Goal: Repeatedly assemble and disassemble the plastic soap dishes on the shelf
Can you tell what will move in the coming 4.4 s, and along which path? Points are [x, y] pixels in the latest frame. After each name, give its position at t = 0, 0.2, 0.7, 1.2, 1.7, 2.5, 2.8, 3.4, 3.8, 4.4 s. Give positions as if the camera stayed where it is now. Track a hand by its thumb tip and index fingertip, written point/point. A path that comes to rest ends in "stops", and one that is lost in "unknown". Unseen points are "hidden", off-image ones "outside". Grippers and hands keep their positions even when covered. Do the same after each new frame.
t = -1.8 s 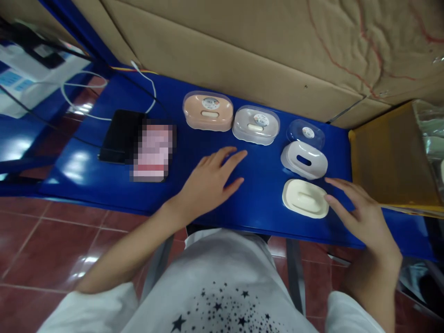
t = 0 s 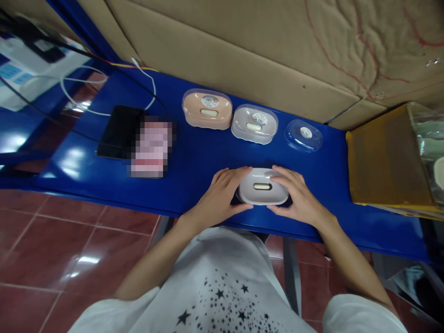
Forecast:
gray slotted soap dish tray: [254, 127] [254, 127] [254, 127] [254, 127] [254, 127] [254, 127] [254, 127] [254, 127] [257, 139] [258, 164]
gray slotted soap dish tray: [263, 186] [263, 186] [263, 187] [262, 186] [261, 187] [260, 188] [261, 187] [302, 147] [317, 140] [318, 140]
clear lid with sticker: [255, 120] [255, 120] [255, 120] [255, 120] [255, 120] [255, 120] [255, 120] [255, 120] [259, 133] [260, 156]
clear lid with sticker: [304, 135] [304, 135] [304, 135] [293, 153] [272, 180] [262, 185] [262, 183] [304, 141] [319, 134] [320, 134]
left hand: [252, 205]/[254, 170] [250, 204]/[253, 172] [253, 206]/[256, 173] [252, 205]/[255, 172] [253, 206]/[245, 157] [253, 207]/[253, 168] [253, 205]/[251, 164] [230, 129]/[234, 99] [247, 154]/[252, 138] [243, 176]/[258, 153]
right hand: [269, 203]/[268, 175] [269, 203]/[267, 178] [285, 181]/[287, 153] [289, 168]/[298, 140] [275, 202]/[275, 167] [266, 207]/[260, 175] [266, 205]/[263, 169] [296, 159]/[318, 132] [303, 157]/[311, 134] [265, 182]/[270, 144]

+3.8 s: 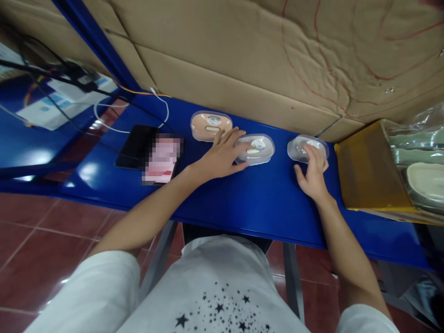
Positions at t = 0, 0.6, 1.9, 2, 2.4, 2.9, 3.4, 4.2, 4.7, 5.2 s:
peach slotted soap dish tray: [210, 129] [210, 129] [210, 129] [210, 129] [210, 129] [210, 129] [217, 129] [216, 154] stops
gray slotted soap dish tray: [255, 151] [256, 173] [262, 170] [262, 169] [260, 171] [255, 151] stops
clear lid with sticker: [212, 123] [212, 123] [212, 123] [212, 123] [212, 123] [212, 123] [217, 123] [217, 139] [219, 123] [217, 121]
clear lid with sticker: [256, 145] [257, 165] [260, 129] stops
cream soap dish base: hidden hidden [262, 170] [262, 170] [262, 170] [256, 179] stops
left hand: [246, 164]/[250, 150] [242, 184]/[255, 163] [253, 183]/[255, 171] [254, 178]/[256, 170] [253, 179]/[256, 173] [248, 162]/[248, 150] [230, 138]/[228, 119] [222, 157]/[215, 135] [224, 138]/[222, 117] [216, 171]/[221, 143]
right hand: [296, 166]/[302, 146] [262, 189]/[265, 155] [279, 165]/[274, 149] [280, 169]/[275, 150] [274, 176]/[269, 157] [266, 181]/[271, 152] [264, 184]/[258, 164] [265, 182]/[261, 163] [267, 181]/[262, 162] [265, 183]/[260, 165]

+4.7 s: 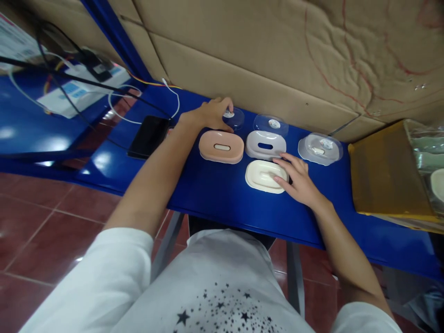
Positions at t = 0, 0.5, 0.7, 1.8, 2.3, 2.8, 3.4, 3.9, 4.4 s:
peach slotted soap dish tray: [221, 147] [224, 147] [224, 149] [227, 142] stops
gray slotted soap dish tray: [320, 151] [320, 151] [320, 151] [320, 151] [316, 159] [315, 169] stops
clear lid with sticker: [321, 145] [321, 145] [321, 145] [324, 145] [319, 155] [319, 158] [305, 138] stops
left hand: [233, 133]/[232, 111] [224, 166]/[231, 138] [226, 165]/[224, 152] [234, 152]/[236, 136] [240, 144]/[242, 138] [240, 143]/[241, 140] stops
right hand: [276, 179]/[272, 159] [273, 181]/[269, 162] [272, 181]/[268, 163] [305, 159]/[307, 142] [310, 168]/[319, 145] [315, 158]/[317, 140] [302, 134]/[298, 130] [307, 175]/[309, 153] [313, 182]/[311, 173]

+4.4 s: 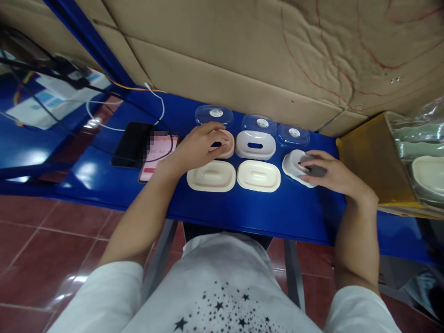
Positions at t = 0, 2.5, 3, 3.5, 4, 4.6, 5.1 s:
gray slotted soap dish tray: [305, 166] [289, 153] stops

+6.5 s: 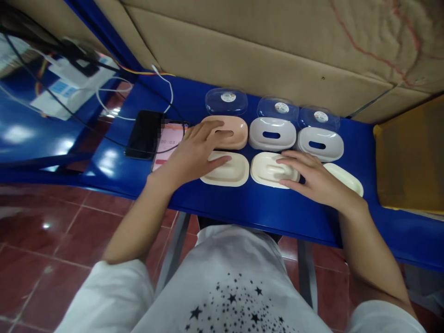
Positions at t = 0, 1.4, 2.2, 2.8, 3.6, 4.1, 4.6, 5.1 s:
peach slotted soap dish tray: [225, 133] [226, 168] [228, 169] [229, 167] [226, 169] [225, 169] [223, 170] [222, 163]
clear lid with sticker: [226, 101] [226, 101] [226, 101] [226, 101] [226, 101] [225, 116] [226, 167] [222, 160]
left hand: [228, 157]/[234, 137] [226, 185]/[231, 155] [224, 185]/[229, 165] [228, 184]/[231, 165] [224, 188]/[219, 156] [221, 189]/[201, 144] [222, 192]/[192, 138] [218, 181]/[197, 142]
right hand: [282, 182]/[275, 163] [281, 182]/[274, 168] [280, 181]/[273, 167] [279, 180]/[273, 167] [232, 120]/[223, 89] [231, 137]/[221, 110] [238, 184]/[220, 163] [234, 177]/[216, 157]

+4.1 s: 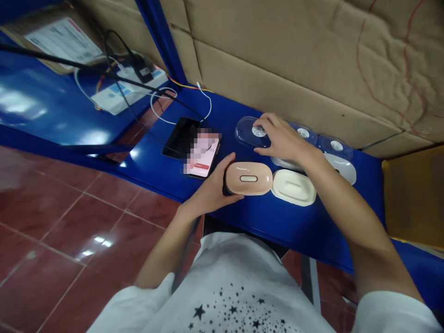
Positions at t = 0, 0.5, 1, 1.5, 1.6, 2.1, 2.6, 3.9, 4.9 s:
peach slotted soap dish tray: [248, 179] [248, 179] [247, 173] [251, 142] stops
gray slotted soap dish tray: [284, 163] [284, 163] [284, 163] [284, 163] [284, 163] [301, 157] [313, 179] [298, 182] [299, 182]
clear lid with sticker: [254, 132] [251, 177] [248, 170] [252, 137] stops
clear lid with sticker: [303, 134] [303, 134] [303, 134] [303, 134] [303, 134] [303, 134] [303, 134] [298, 143] [295, 177]
left hand: [242, 197]/[234, 154] [243, 199]/[229, 148] [241, 189]/[232, 152] [239, 184]/[244, 160] [249, 186]/[257, 169] [272, 195]/[277, 179] [276, 199]/[287, 169] [276, 198]/[296, 163] [282, 197]/[292, 153]
right hand: [256, 151]/[252, 127] [260, 194]/[247, 173] [256, 187]/[244, 166] [266, 156]/[261, 133] [281, 162]/[277, 141] [291, 170]/[292, 148] [302, 194]/[306, 169] [294, 159]/[301, 132] [295, 197]/[290, 167]

